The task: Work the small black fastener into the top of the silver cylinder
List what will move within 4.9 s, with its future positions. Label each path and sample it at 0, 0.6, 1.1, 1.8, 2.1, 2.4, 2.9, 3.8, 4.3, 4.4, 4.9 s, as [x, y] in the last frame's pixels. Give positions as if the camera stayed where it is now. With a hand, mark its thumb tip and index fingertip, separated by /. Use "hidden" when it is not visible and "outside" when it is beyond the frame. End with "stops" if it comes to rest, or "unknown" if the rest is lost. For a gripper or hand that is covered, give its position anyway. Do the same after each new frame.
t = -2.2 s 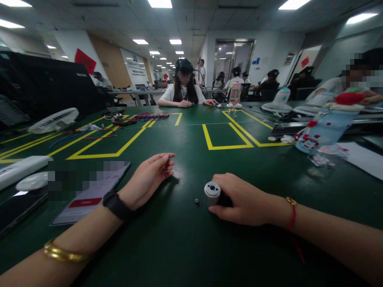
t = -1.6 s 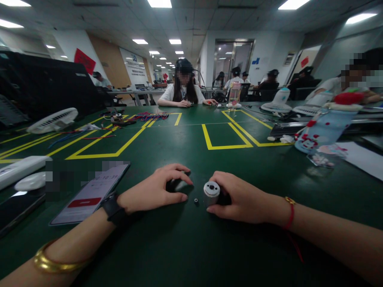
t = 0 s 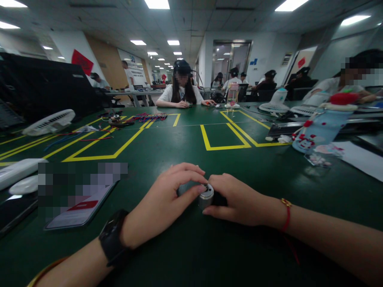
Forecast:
left hand: [202, 185]/[209, 185] [201, 188]/[212, 187] [197, 185]/[209, 185] [184, 172]/[192, 174] [185, 172]/[192, 171] [186, 173]/[192, 169] [188, 176]/[193, 174] [181, 174]/[191, 171] [182, 174]/[191, 173] stops

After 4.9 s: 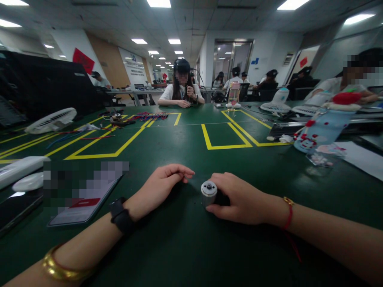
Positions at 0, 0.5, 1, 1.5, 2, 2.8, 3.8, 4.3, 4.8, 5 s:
small black fastener: [209, 186] [209, 186] [209, 186] [209, 186] [208, 186] [199, 195] [196, 200] stops
left hand: [183, 175]/[193, 174] [184, 175]/[194, 175] [184, 176]/[193, 176] [195, 177]/[201, 174] [205, 182]/[210, 185] [198, 193]/[201, 197] [193, 182]/[198, 183] [186, 169]/[192, 167] [182, 161]/[192, 179] [188, 172]/[193, 184]

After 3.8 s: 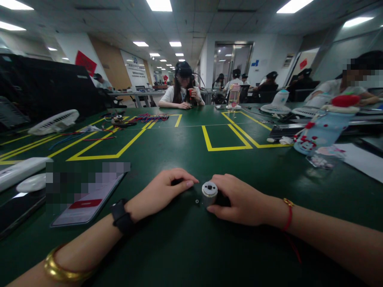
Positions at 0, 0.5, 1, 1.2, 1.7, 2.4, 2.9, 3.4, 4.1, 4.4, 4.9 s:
small black fastener: [197, 201] [197, 201] [197, 201] [197, 201] [197, 202] [203, 177] [210, 184] stops
left hand: [194, 183]/[199, 184] [187, 171]/[193, 168] [183, 162]/[193, 180] [189, 174]/[194, 185] [194, 208]/[199, 201] [200, 179]/[206, 176] [207, 183]/[217, 181] [199, 183]/[213, 185] [196, 178]/[207, 177] [183, 166]/[189, 166] [181, 166]/[186, 165]

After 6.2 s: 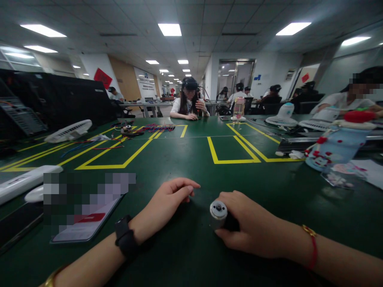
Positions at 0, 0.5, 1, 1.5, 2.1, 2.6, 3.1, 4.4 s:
small black fastener: [218, 206] [218, 206] [218, 207] [201, 194] [205, 223] stops
left hand: [195, 186]/[200, 186] [201, 194]/[206, 193] [217, 206]/[223, 205] [200, 195]/[202, 195] [205, 223]/[210, 225] [205, 223]/[209, 226] [195, 188]/[200, 191] [185, 202]/[195, 198]

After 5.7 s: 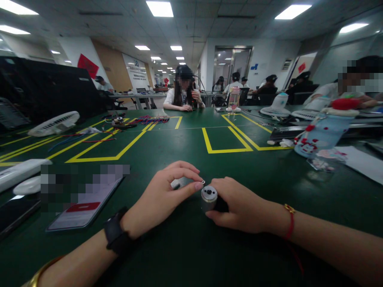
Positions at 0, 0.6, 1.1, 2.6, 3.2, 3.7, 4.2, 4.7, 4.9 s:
small black fastener: [203, 183] [209, 188] [208, 191] [208, 191] [208, 191] [208, 191] [208, 191] [208, 190] [206, 187]
left hand: [201, 183]/[204, 183] [206, 188]/[210, 188] [196, 176]/[201, 179] [193, 179]/[210, 185] [191, 175]/[201, 176] [175, 167]/[179, 161] [188, 171]/[192, 163] [204, 187]/[213, 187] [209, 190]/[213, 191]

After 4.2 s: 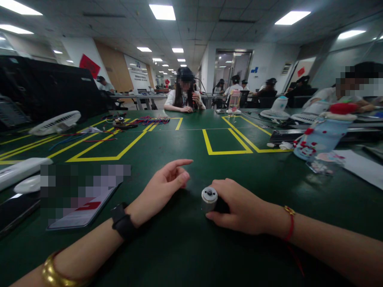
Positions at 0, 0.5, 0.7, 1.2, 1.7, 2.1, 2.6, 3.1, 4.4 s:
small black fastener: [209, 192] [209, 191] [208, 187] [203, 179] [198, 207] [197, 207] stops
left hand: [190, 172]/[193, 164] [206, 187]/[214, 188] [210, 191]/[214, 191] [200, 181]/[204, 181] [196, 207]/[201, 205] [196, 205]/[202, 201] [192, 181]/[196, 182] [189, 185]/[197, 185] [195, 203]/[199, 200]

